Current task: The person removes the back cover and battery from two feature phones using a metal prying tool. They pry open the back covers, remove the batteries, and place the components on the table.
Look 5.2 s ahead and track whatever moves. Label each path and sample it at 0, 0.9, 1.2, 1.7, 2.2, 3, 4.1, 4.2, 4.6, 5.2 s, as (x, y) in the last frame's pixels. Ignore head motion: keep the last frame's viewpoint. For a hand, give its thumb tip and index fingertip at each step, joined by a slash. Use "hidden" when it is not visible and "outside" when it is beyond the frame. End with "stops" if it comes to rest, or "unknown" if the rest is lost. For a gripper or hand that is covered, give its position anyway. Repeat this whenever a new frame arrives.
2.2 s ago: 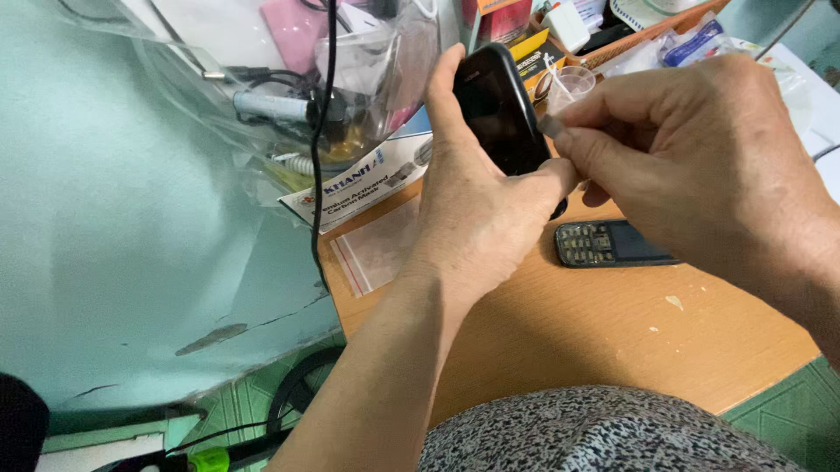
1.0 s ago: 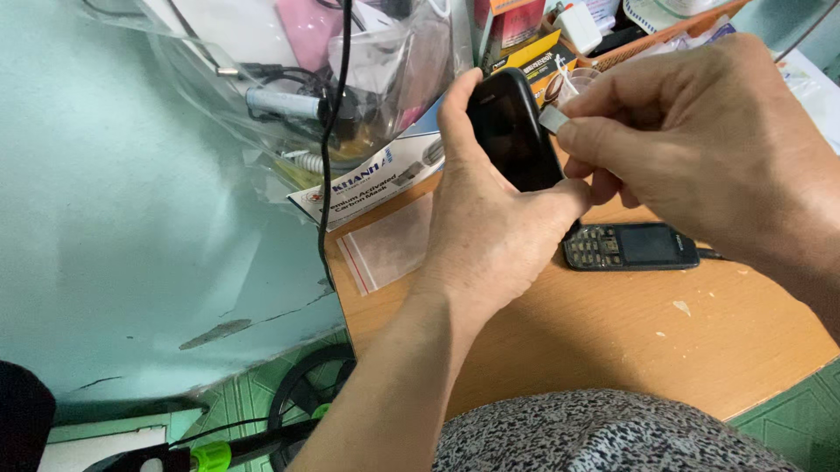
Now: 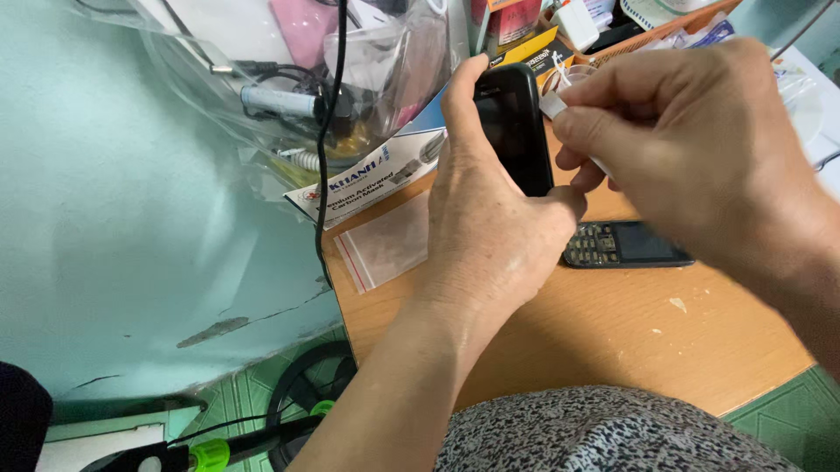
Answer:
black Nokia phone body: (516, 135) (537, 119) (529, 132) (507, 130) (522, 128) (524, 144) (515, 192) (512, 194) (492, 191) (456, 200)
flat metal prying tool: (556, 109) (574, 76) (628, 153) (563, 106) (587, 83) (579, 130) (574, 136) (568, 139) (581, 119) (579, 124)
left hand: (578, 194)/(480, 56) (604, 183)/(506, 42) (585, 192)/(508, 40) (543, 195)/(466, 52) (524, 193)/(493, 52) (482, 210)/(510, 77) (551, 232)/(512, 158) (546, 233)/(509, 161) (511, 210)/(527, 166) (436, 148)/(474, 155)
right hand: (570, 112)/(565, 121) (586, 81)/(587, 76) (585, 93)/(579, 116) (578, 115)/(574, 118) (606, 95)/(599, 90) (590, 137)/(592, 132) (543, 157)/(566, 196) (542, 162)/(560, 210) (566, 137)/(568, 180) (563, 145)/(561, 162)

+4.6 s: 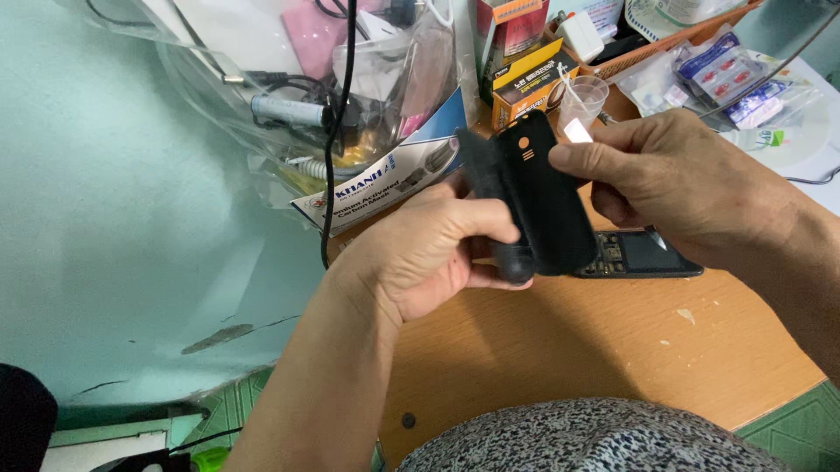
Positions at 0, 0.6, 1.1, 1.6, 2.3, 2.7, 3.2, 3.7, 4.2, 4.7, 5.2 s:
black Nokia phone body: (493, 203) (458, 211) (434, 208) (434, 209) (432, 213) (427, 212) (432, 228) (455, 226) (444, 230) (447, 236) (457, 246)
black phone back cover: (547, 194) (545, 194) (512, 230) (512, 257) stops
black rectangular phone battery: hidden (464, 212) (438, 210) (438, 211) (459, 210) (541, 167) (524, 206) (515, 222) (526, 213) (522, 210) (508, 209)
flat metal prying tool: (579, 134) (577, 138) (530, 180) (506, 144) (492, 166) (585, 133) (569, 164) (556, 226) (576, 239) (567, 235) (562, 234)
left hand: (512, 221)/(527, 179) (439, 161)/(476, 168) (363, 150)/(449, 153) (377, 149)/(455, 150) (391, 162)/(447, 164) (368, 163)/(444, 159) (348, 181)/(450, 174) (366, 175)/(467, 172) (362, 175)/(462, 177) (374, 181)/(466, 188) (487, 240)/(491, 217)
right hand: (565, 151)/(567, 192) (562, 158)/(560, 175) (515, 196)/(523, 206) (483, 180)/(477, 165) (466, 209)/(471, 185) (566, 150)/(559, 150) (548, 184)/(542, 180) (518, 185)/(510, 196) (536, 191)/(532, 204) (548, 168)/(533, 205) (534, 171)/(533, 208)

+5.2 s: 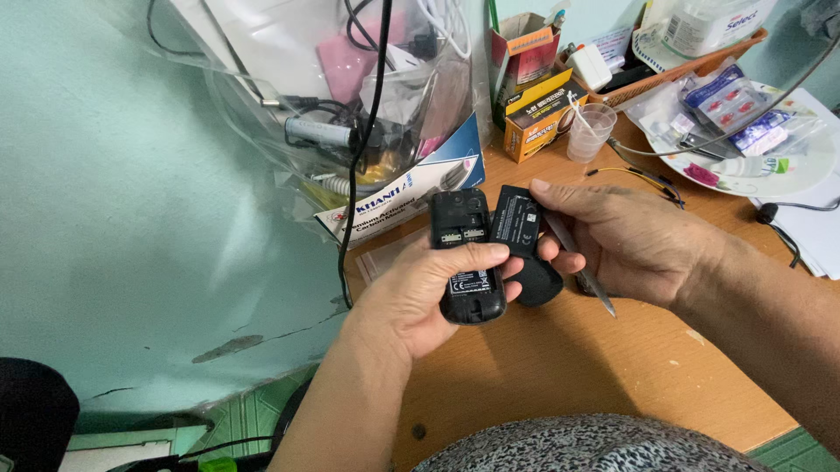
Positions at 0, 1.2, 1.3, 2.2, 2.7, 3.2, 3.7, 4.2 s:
black Nokia phone body: (467, 254) (455, 255) (454, 251) (463, 220) (449, 222) (413, 223) (403, 256) (415, 248)
black phone back cover: (534, 275) (534, 275) (534, 275) (534, 275) (534, 275) (534, 275) (534, 275) (514, 257)
black rectangular phone battery: (517, 220) (511, 256) (511, 253) (519, 222) (538, 217) (546, 218) (508, 304) (501, 306)
flat metal prying tool: (568, 245) (577, 256) (578, 252) (598, 251) (613, 252) (622, 252) (615, 339) hidden
left hand: (497, 250)/(500, 228) (370, 193)/(477, 207) (393, 188)/(480, 199) (421, 169)/(488, 163) (405, 177)/(475, 168) (367, 178)/(436, 167) (346, 202)/(424, 207) (352, 189)/(437, 197)
right hand: (542, 184)/(541, 220) (528, 209)/(520, 233) (529, 204)/(523, 229) (544, 175)/(530, 192) (557, 172)/(552, 192) (568, 176)/(560, 195) (503, 265)/(503, 277) (531, 251)/(538, 246)

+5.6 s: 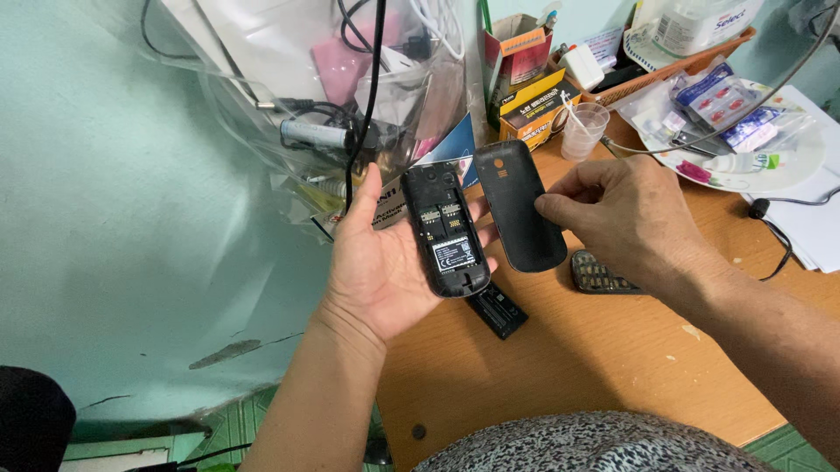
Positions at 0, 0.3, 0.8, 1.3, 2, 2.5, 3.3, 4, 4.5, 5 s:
black Nokia phone body: (446, 231) (447, 229) (447, 233) (412, 282) (454, 256) (493, 254) stops
black phone back cover: (520, 206) (523, 207) (525, 209) (523, 231) (544, 227) stops
black rectangular phone battery: (497, 311) (497, 311) (497, 311) (497, 311) (504, 277) (536, 282) stops
black Nokia phone with worn keypad: (609, 275) (609, 275) (609, 275) (609, 275) (609, 275) (609, 275) (609, 275) (609, 275) (609, 275) (726, 263)
black charging cable with barrel plug: (785, 243) (785, 243) (785, 243) (785, 243) (785, 243) (785, 243) (785, 243) (785, 243) (785, 243) outside
left hand: (360, 164)/(462, 176) (361, 166)/(462, 174) (391, 174)/(463, 180) (424, 268)/(429, 260) (449, 259)/(430, 224) (480, 326)/(463, 293) (517, 381)/(490, 329) (556, 376)/(519, 308) (585, 356)/(562, 332) (687, 292)/(677, 243)
right hand: (546, 203)/(554, 204) (550, 205)/(556, 209) (551, 209)/(561, 206) (535, 230)/(544, 224) (515, 303)/(529, 275) (517, 380)/(491, 349) (594, 363)/(574, 326) (633, 363)/(585, 310) (644, 374)/(583, 334) (748, 290)/(739, 257)

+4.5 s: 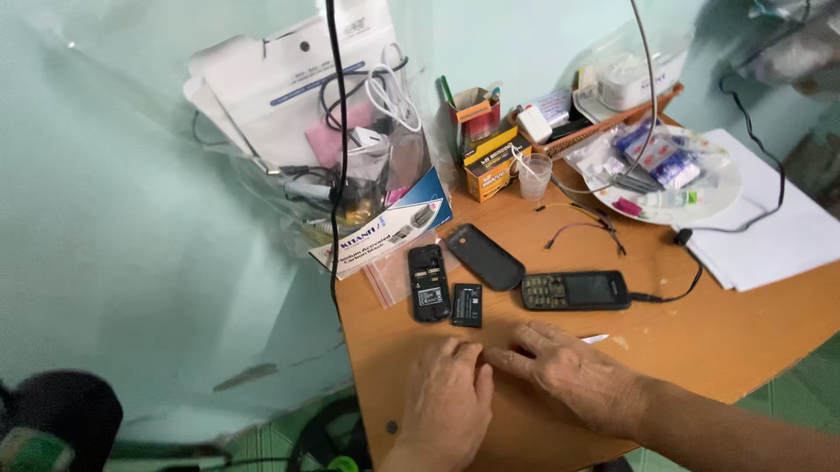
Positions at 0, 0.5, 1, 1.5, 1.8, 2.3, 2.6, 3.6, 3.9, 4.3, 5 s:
black phone back cover: (486, 257) (486, 257) (486, 257) (486, 257) (486, 257) (486, 257) (486, 257) (443, 250) (461, 259) (463, 260) (470, 254)
flat metal prying tool: (589, 341) (589, 341) (589, 341) (589, 341) (589, 341) (589, 341) (519, 351) (468, 261) (488, 267) (490, 266) (478, 255)
black Nokia phone with worn keypad: (575, 291) (580, 285) (567, 279) (575, 283) (581, 245) (458, 246) (394, 286) (356, 320) (355, 314) (343, 329) (376, 308)
black charging cable with barrel plug: (698, 267) (652, 289) (665, 237) (666, 236) (692, 232) (710, 240) stops
left hand: (486, 368)/(473, 349) (564, 309)/(556, 268) (558, 307)/(556, 261) (564, 314)/(567, 264) (587, 278)/(570, 218) (417, 217)/(447, 212) (348, 262)/(388, 247) (343, 309)/(351, 297) (345, 317)/(346, 289) (329, 325)/(336, 307) (370, 292)/(376, 275)
right hand: (540, 382)/(488, 349) (628, 304)/(621, 275) (604, 302)/(588, 280) (609, 308)/(594, 288) (626, 297)/(622, 278) (558, 341)/(536, 313) (532, 354)/(528, 341) (501, 279)/(467, 268) (521, 294)/(486, 279) (524, 296)/(487, 276) (519, 276)/(479, 248)

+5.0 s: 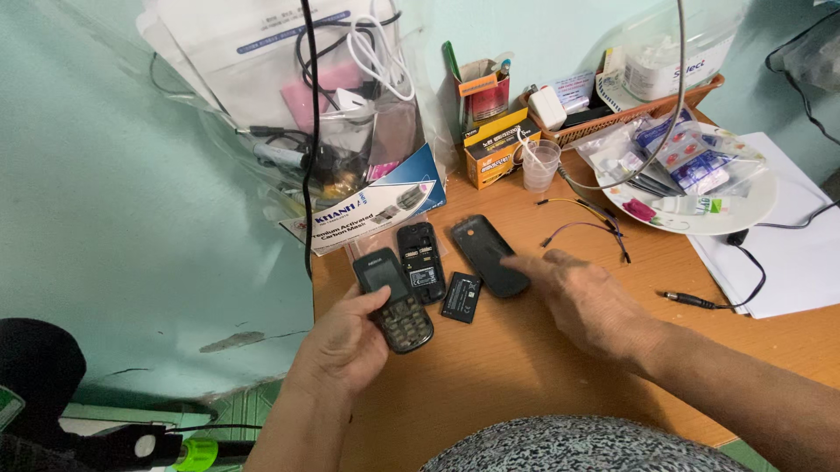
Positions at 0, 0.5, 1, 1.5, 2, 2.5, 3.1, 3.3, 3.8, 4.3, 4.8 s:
flat metal prying tool: (505, 258) (517, 220) (507, 238) (496, 239) (489, 248) (523, 217) (528, 214) (539, 233) (524, 207) (542, 207) (527, 211)
black Nokia phone with worn keypad: (392, 300) (439, 260) (445, 255) (453, 263) (456, 281) (444, 249) (460, 239) (452, 226) (455, 206) (466, 205) (446, 207)
left hand: (388, 283)/(396, 267) (409, 211)/(438, 219) (413, 198)/(445, 215) (479, 232)/(472, 217) (481, 262)/(456, 215) (415, 190)/(435, 191) (441, 187)/(445, 176) (428, 172)/(435, 169) (427, 153)/(441, 164) (425, 154)/(466, 160) (414, 136)/(431, 167)
right hand: (543, 286)/(504, 252) (529, 232)/(519, 247) (510, 242)/(508, 263) (499, 257)/(484, 234) (499, 277)/(479, 243) (533, 220)/(522, 235) (522, 203)/(513, 229) (529, 203)/(521, 231) (533, 211)/(527, 242) (521, 235)/(516, 234) (533, 214)/(510, 236)

